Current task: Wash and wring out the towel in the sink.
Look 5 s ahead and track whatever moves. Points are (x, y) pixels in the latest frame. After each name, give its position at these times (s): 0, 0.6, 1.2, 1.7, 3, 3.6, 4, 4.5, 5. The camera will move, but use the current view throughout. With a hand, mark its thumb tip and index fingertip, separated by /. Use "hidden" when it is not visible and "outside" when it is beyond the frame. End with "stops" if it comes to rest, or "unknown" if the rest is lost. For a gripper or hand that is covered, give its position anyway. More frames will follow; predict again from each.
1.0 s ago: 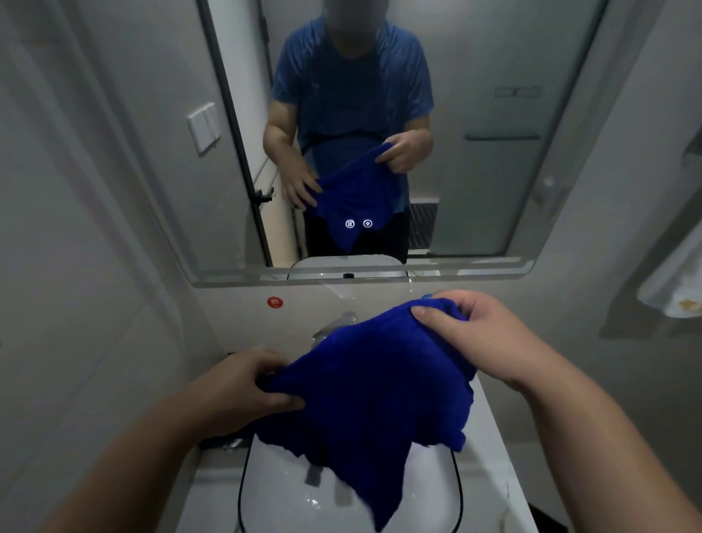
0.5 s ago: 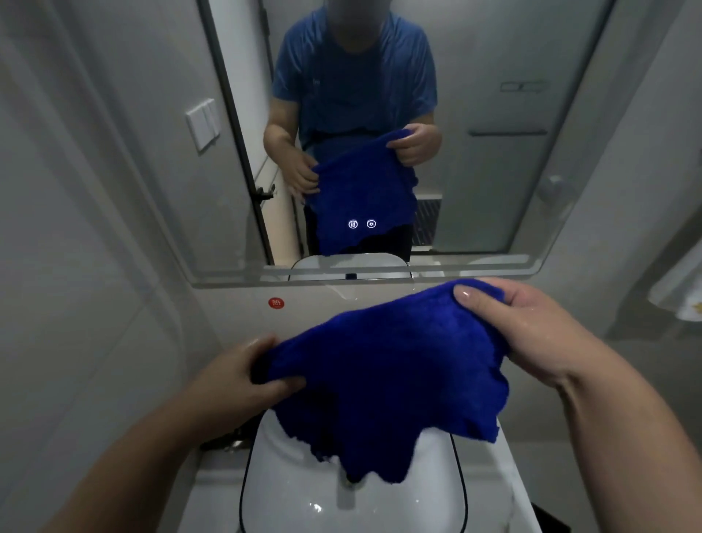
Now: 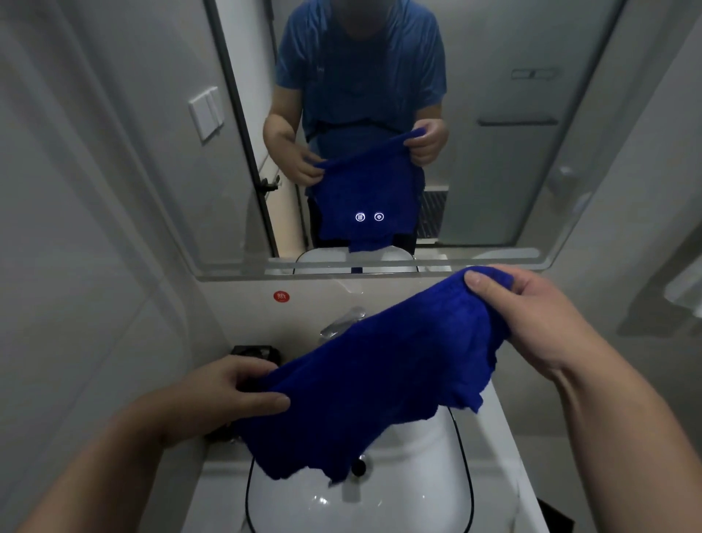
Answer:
dark blue towel: (367, 374) (341, 430) (338, 400) (366, 411) (354, 424) (351, 428) (343, 430) (403, 465) (482, 431)
left hand: (291, 393)/(295, 390) (340, 335)/(356, 364) (314, 368)/(335, 346) (361, 388)/(357, 351) (280, 359)/(279, 387) (348, 372)/(350, 379) (317, 383)/(327, 383) (370, 413)/(379, 425) (452, 420)/(451, 416)
right hand: (466, 271)/(454, 280) (336, 394)/(319, 380) (357, 358)/(367, 317) (345, 358)/(333, 350) (420, 413)/(417, 401) (356, 367)/(364, 358) (391, 391)/(358, 364) (420, 441)/(420, 415) (492, 408)/(493, 393)

